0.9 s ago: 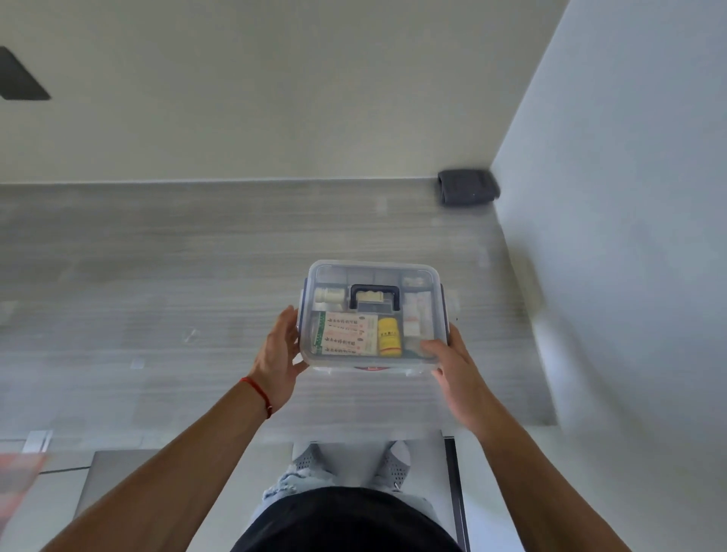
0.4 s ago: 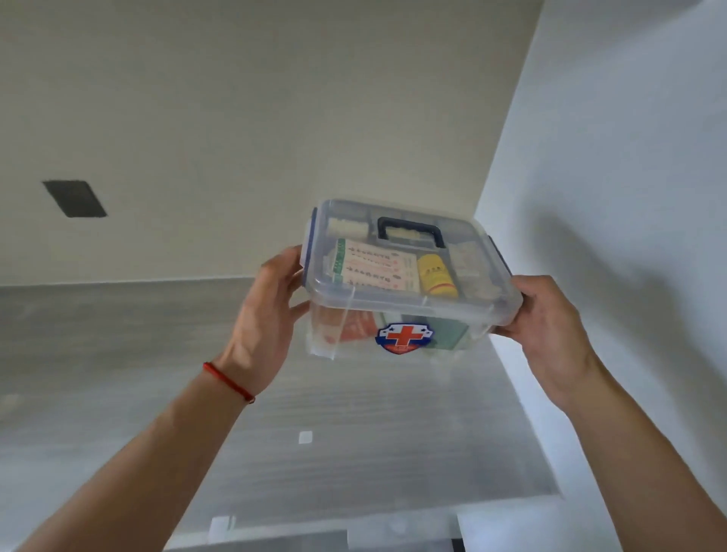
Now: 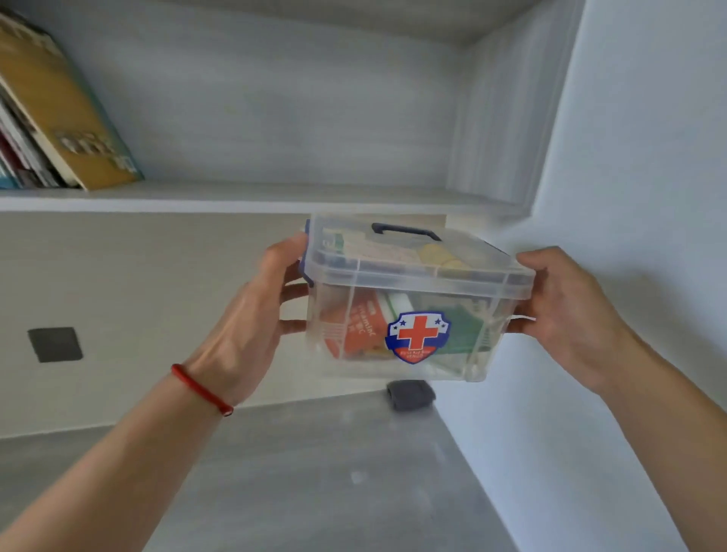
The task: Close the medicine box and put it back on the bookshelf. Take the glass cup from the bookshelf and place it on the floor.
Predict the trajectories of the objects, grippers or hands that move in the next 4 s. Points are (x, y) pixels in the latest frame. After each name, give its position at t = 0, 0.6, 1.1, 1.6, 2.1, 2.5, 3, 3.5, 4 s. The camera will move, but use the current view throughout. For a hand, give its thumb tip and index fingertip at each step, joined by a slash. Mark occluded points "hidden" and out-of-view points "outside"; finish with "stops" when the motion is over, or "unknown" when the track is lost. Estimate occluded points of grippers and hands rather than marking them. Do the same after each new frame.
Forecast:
clear plastic medicine box: (411, 298) (427, 133) (429, 150) (432, 152) (435, 146) (414, 135) hidden hidden hidden
left hand: (303, 238)/(346, 255) (364, 62)/(376, 106) (386, 113)/(389, 130) (385, 110)/(391, 139) (387, 107)/(377, 123) (257, 118)/(270, 108) outside outside outside
right hand: (518, 260)/(479, 278) (492, 82)/(483, 104) (472, 114)/(462, 131) (439, 161)/(469, 112) (419, 165)/(443, 126) (275, 140)/(269, 126) outside outside outside

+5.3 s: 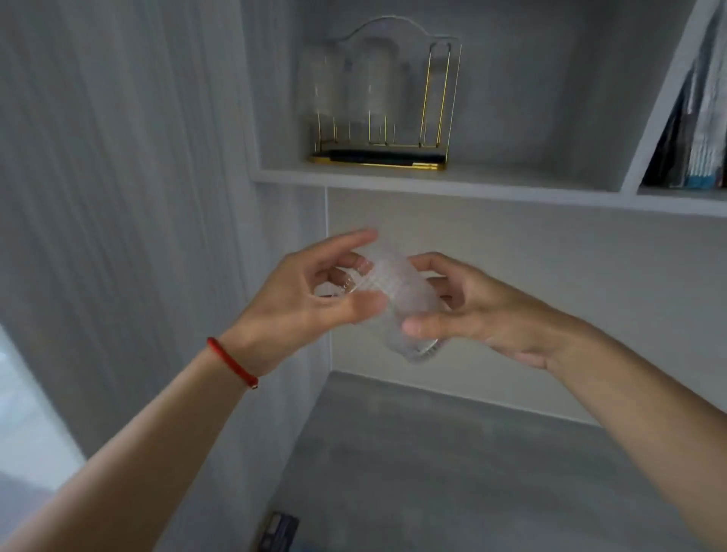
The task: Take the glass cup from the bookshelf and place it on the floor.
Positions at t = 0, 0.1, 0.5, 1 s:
clear textured glass cup: (398, 303) (390, 371) (363, 510) outside
left hand: (384, 299)/(376, 235) (386, 379)/(384, 302) (346, 539)/(345, 461) outside/(300, 547)
right hand: (404, 329)/(394, 275) (391, 406)/(379, 346) outside/(358, 496) outside

